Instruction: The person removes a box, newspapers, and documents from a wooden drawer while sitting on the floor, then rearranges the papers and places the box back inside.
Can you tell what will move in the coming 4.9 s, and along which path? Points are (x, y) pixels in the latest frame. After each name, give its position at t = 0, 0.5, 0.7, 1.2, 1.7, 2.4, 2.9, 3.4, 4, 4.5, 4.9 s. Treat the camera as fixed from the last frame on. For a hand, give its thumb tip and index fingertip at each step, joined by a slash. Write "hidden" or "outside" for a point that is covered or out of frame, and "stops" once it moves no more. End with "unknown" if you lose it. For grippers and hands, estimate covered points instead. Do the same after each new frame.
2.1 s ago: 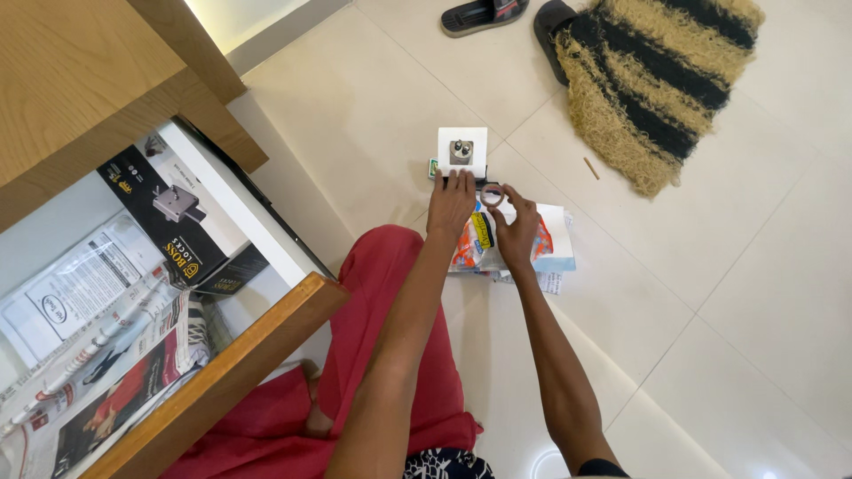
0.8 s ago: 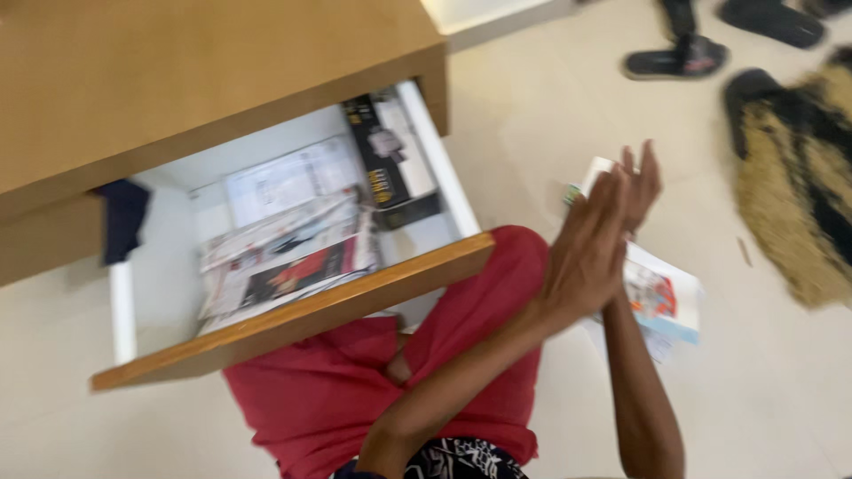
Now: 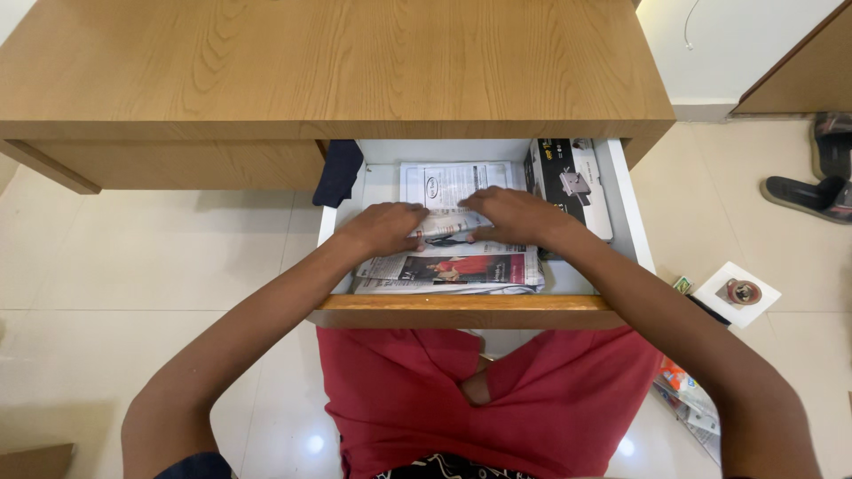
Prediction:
folded newspapers: (450, 255) (445, 260) (445, 256) (438, 242) (438, 211) (440, 213) (440, 200) (510, 207) (836, 349) (714, 378) (737, 373)
left hand: (422, 245)/(422, 219) (424, 255)/(419, 230) (435, 288)/(440, 215) (431, 274)/(460, 227) (447, 245)/(438, 198) (423, 271)/(440, 210) (428, 243)/(432, 197) (501, 243)/(516, 217) (821, 366)/outside (686, 390)/(721, 379) (720, 427)/(748, 390)
right hand: (471, 236)/(464, 206) (476, 240)/(476, 229) (485, 230)/(475, 210) (509, 207)/(483, 189) (488, 253)/(451, 183) (485, 276)/(454, 205) (495, 217)/(472, 191) (585, 254)/(564, 213) outside (746, 432)/(761, 398) (737, 417)/(755, 385)

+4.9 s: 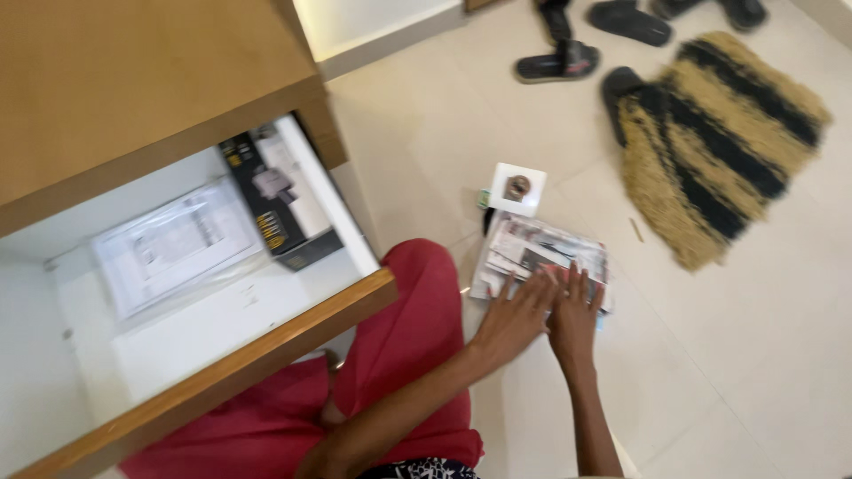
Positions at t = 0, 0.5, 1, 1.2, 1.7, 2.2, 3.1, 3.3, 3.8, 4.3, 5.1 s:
folded newspapers: (546, 263) (525, 292) stops
documents in clear plastic sleeve: (180, 249) (180, 249) (189, 240) (186, 236) (181, 237) (192, 237) (218, 251) (349, 266) (568, 263) (551, 260) (540, 268)
left hand: (539, 327)/(546, 284) (201, 314)/(185, 276) (185, 297)/(172, 272) (173, 283)/(169, 274) (159, 284)/(154, 249) (170, 271)/(182, 233) (183, 318)/(158, 274) (315, 315)/(307, 277) (545, 278)/(563, 256) (543, 305)/(553, 261) outside/(7, 276)
right hand: (557, 303)/(559, 270) (248, 291)/(241, 276) (240, 277)/(207, 238) (234, 252)/(215, 235) (224, 244)/(181, 234) (228, 240)/(180, 243) (282, 311)/(221, 287) (383, 325)/(349, 297) (591, 298)/(574, 267) (562, 306)/(556, 272) (174, 275)/(131, 284)

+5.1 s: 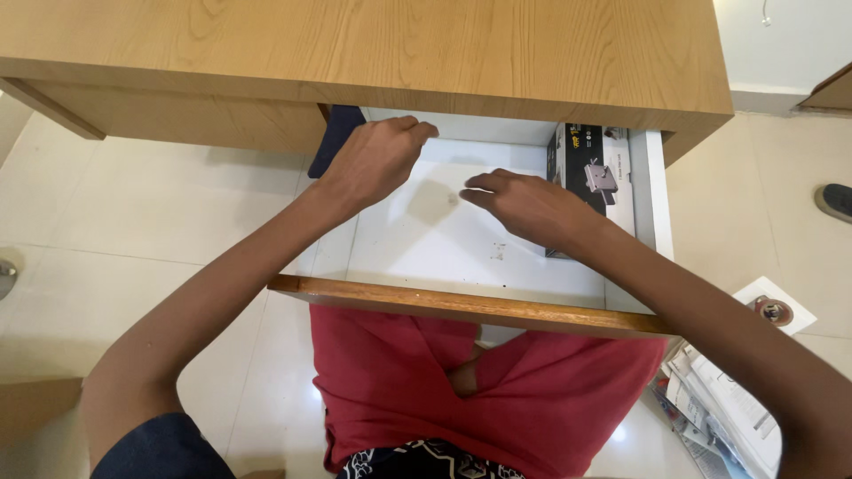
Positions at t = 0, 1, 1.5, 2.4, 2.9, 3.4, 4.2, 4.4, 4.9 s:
black and white Boss Locks box: (594, 180) (594, 180) (594, 180) (581, 185) (553, 182) (521, 212) (522, 215) (519, 208) (518, 200)
small clear scrap: (453, 198) (763, 315) hidden hidden hidden hidden hidden hidden hidden
left hand: (424, 146)/(425, 145) (713, 246)/(802, 248) (739, 346)/(763, 344) (549, 212)/(573, 197) (556, 255)/(516, 150) (478, 238)/(507, 166) (503, 184)/(512, 167) (501, 159)/(520, 128) (481, 120)/(500, 99)
right hand: (500, 207)/(468, 194) (758, 321)/(779, 314) (724, 358)/(741, 350) (582, 245)/(593, 207) (588, 212)/(560, 162) (552, 249)/(553, 170) (554, 198)/(557, 165) (542, 207)/(545, 164) (509, 240)/(513, 173)

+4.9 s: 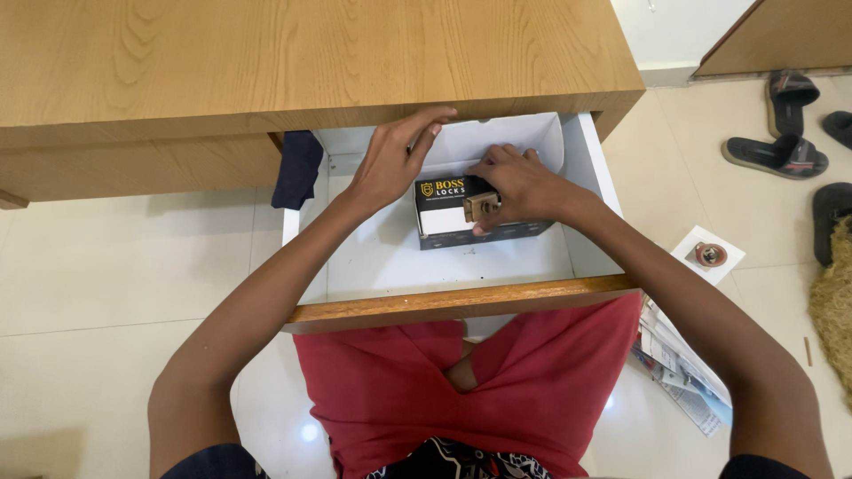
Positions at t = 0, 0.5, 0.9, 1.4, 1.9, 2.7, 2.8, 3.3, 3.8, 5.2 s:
black and white Boss Locks box: (483, 200) (482, 230) (472, 189) (467, 195) (463, 193) (489, 195) (494, 213) (486, 226) (477, 208) (488, 194)
white drawer with wooden front: (450, 226) (450, 226) (450, 226) (450, 226) (450, 226) (450, 226) (450, 226) (450, 226) (450, 226) (469, 224)
left hand: (436, 131)/(451, 108) (430, 137)/(457, 111) (417, 131)/(455, 108) (412, 129)/(447, 106) (413, 129)/(445, 103) (442, 199)/(454, 156) (447, 224)/(459, 174) (444, 288)/(454, 187) (421, 257)/(453, 172) (412, 208)/(439, 158)
right hand: (482, 238)/(473, 175) (493, 274)/(482, 223) (489, 240)/(463, 177) (514, 241)/(491, 231) (508, 197)/(491, 180) (558, 212)/(550, 178) (561, 236)/(547, 200) (543, 280)/(494, 185) (528, 238)/(485, 163) (553, 199)/(517, 141)

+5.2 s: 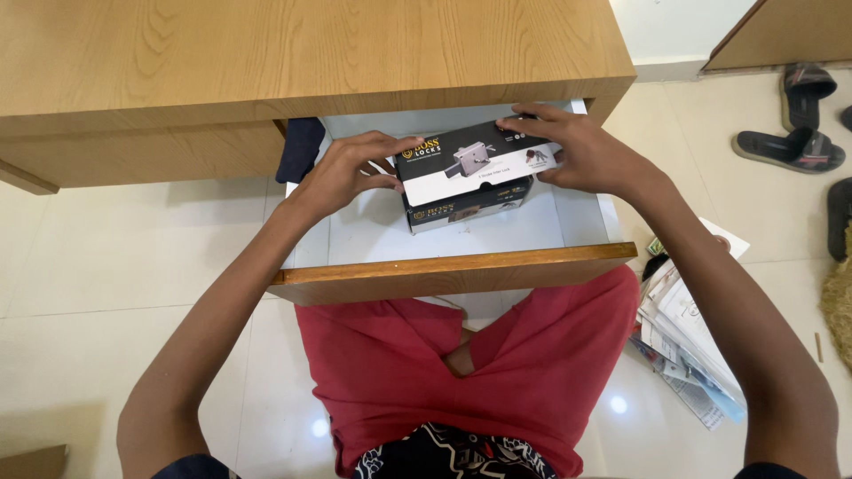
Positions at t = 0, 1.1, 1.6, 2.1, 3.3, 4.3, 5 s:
black and white Boss Locks box: (471, 173) (475, 164) (467, 180) (466, 171) (468, 184) outside (725, 340)
left hand: (399, 188)/(423, 138) (422, 212)/(424, 135) (407, 203)/(403, 135) (404, 194)/(398, 136) (435, 243)/(444, 158) (759, 327)/outside (684, 368)/(716, 325)
right hand: (537, 178)/(499, 122) (560, 155)/(504, 115) (539, 139)/(516, 105) (535, 131)/(526, 100) (524, 210)/(522, 174) (831, 307)/outside (702, 371)/(751, 354)

